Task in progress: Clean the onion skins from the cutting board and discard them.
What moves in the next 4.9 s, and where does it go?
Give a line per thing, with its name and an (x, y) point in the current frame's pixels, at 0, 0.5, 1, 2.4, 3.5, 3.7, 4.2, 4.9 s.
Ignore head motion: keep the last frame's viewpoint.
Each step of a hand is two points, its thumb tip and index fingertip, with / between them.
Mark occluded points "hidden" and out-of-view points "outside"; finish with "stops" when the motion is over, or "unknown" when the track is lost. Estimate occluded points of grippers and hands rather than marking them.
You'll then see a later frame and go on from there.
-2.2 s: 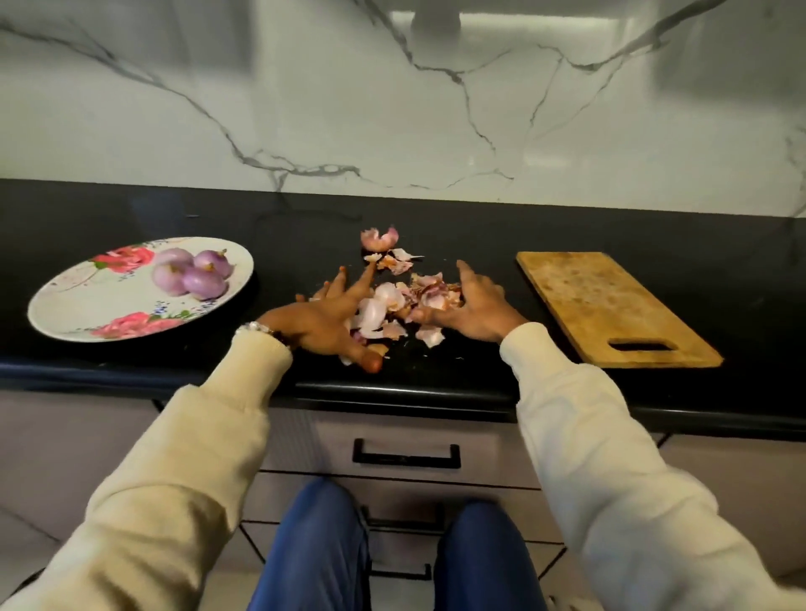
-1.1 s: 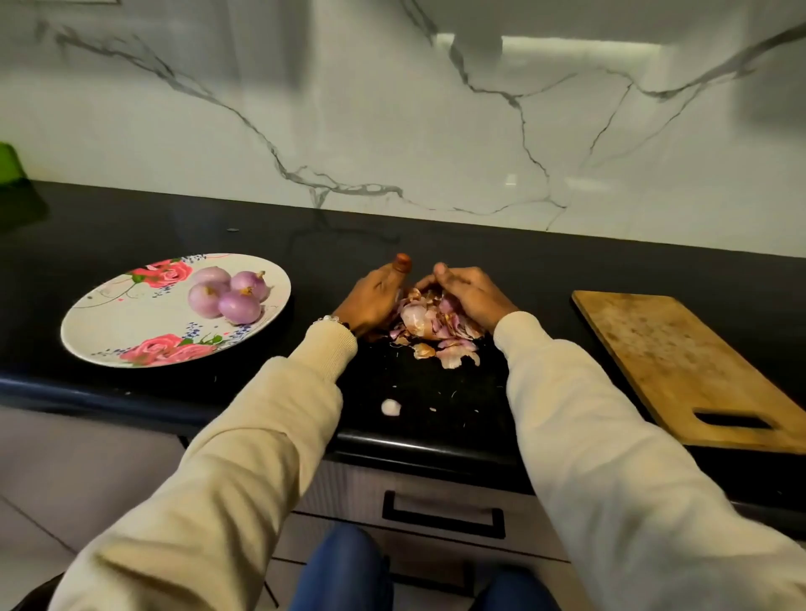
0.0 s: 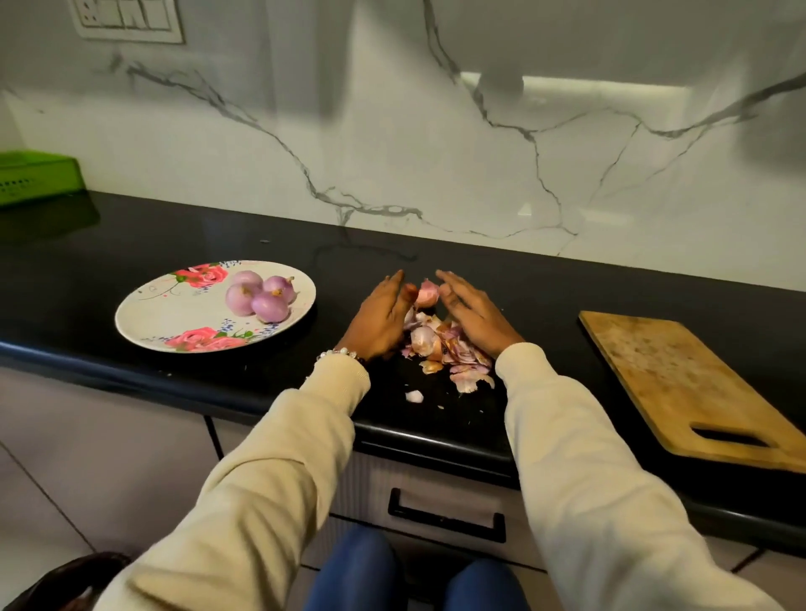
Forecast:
pile of onion skins: (438, 340) (440, 344) (455, 364) (37, 419) (68, 609) outside stops
left hand: (413, 289)/(402, 275) (425, 277)/(435, 308) (461, 311)/(427, 317) outside (2, 608)/outside (3, 571)/outside (66, 367)/(94, 376) (376, 295)/(380, 294)
right hand: (439, 287)/(434, 274) (439, 279)/(427, 303) (457, 294)/(437, 328) (14, 374)/outside (99, 544)/(80, 578) (66, 544)/(44, 562) (128, 420)/(104, 448) (449, 302)/(482, 313)

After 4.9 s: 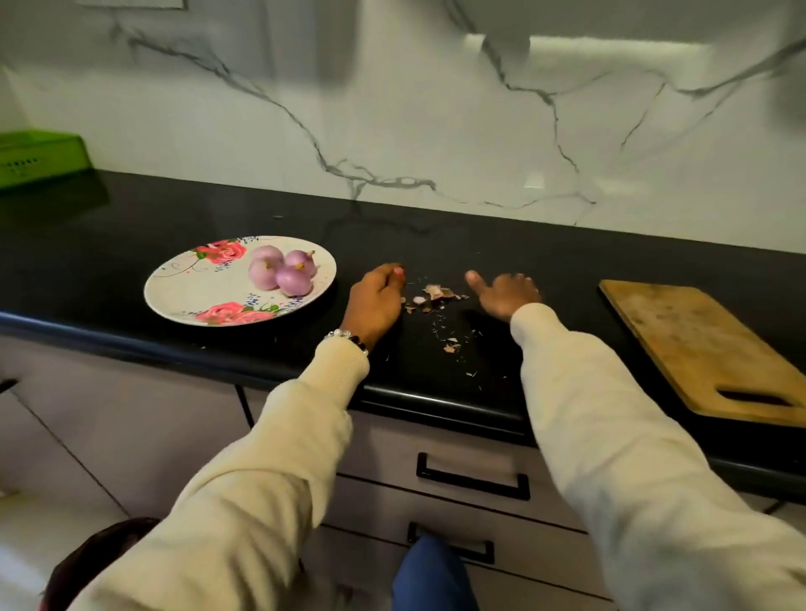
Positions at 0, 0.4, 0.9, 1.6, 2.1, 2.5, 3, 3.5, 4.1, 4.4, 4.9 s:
small onion skin scraps: (437, 296) (394, 315) (441, 344) (414, 355) (391, 390) (390, 439) (398, 438) (403, 436) (389, 431) (383, 433) (261, 477)
left hand: (400, 267)/(402, 266) (353, 251)/(383, 267) (438, 283)/(431, 335) (419, 436)/(460, 446) (417, 388)/(478, 419) (395, 396)/(457, 427) (401, 402)/(463, 438) (399, 413)/(452, 424) (390, 411)/(437, 432) (383, 402)/(433, 419) (239, 466)/(276, 442)
right hand: (470, 273)/(502, 284) (399, 315)/(384, 312) (463, 306)/(466, 300) (424, 314)/(405, 322) (382, 363)/(362, 368) (442, 301)/(405, 332) (427, 357)/(410, 343) (427, 395)/(420, 365) (389, 338)/(377, 328) (375, 368)/(358, 355) (289, 427)/(279, 426)

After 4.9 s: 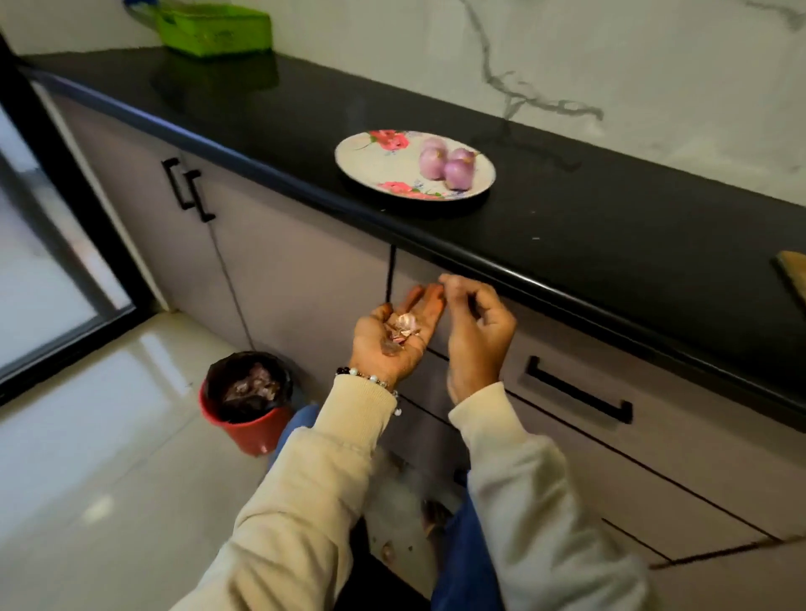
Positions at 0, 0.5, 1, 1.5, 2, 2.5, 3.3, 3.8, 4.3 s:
small onion skin scraps: (402, 328) (252, 342) hidden hidden hidden hidden hidden hidden hidden
wooden cutting board: (795, 271) (795, 271) (795, 271) (795, 271) (795, 271) (795, 271) outside (760, 278) (653, 241)
left hand: (390, 312)/(425, 300) (206, 313)/(249, 314) (209, 343)/(237, 351) (230, 342)/(226, 332) (283, 211)/(300, 218) (680, 225)/(691, 231) outside/(790, 238) (664, 222)/(643, 225) (557, 211)/(545, 213)
right hand: (449, 285)/(445, 280) (264, 321)/(238, 324) (253, 356)/(248, 360) (248, 350)/(242, 350) (330, 258)/(323, 256) (749, 265)/(744, 259) outside outside (723, 264)/(757, 252)

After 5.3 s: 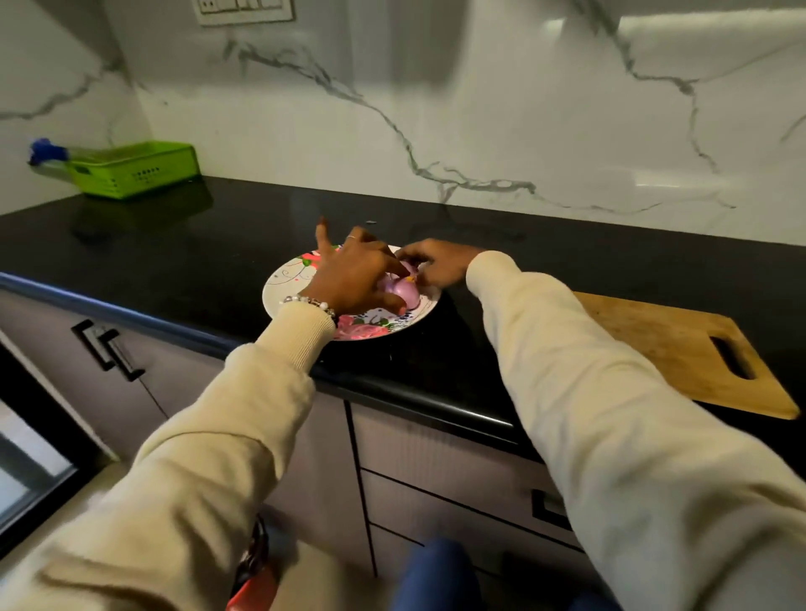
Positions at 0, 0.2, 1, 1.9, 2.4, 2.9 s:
peeled red onion: (402, 294) (400, 291) (590, 298) (593, 298) (593, 298) hidden
peeled red onion: (409, 268) (409, 269) (668, 309) (660, 311) stops
peeled red onion: (369, 285) (369, 285) (369, 285) (369, 285) (371, 286) (462, 264)
peeled red onion: (371, 266) (371, 266) (371, 266) (371, 266) (384, 266) (518, 257)
left hand: (406, 306)/(407, 273) (409, 302)/(397, 276) (609, 324)/(591, 278) (398, 273)/(363, 263) (384, 289)/(357, 273) (479, 257)/(458, 259)
right hand: (412, 289)/(396, 262) (412, 284)/(399, 263) (653, 328)/(657, 289) (438, 266)/(430, 246) (389, 280)/(369, 270) (497, 281)/(520, 239)

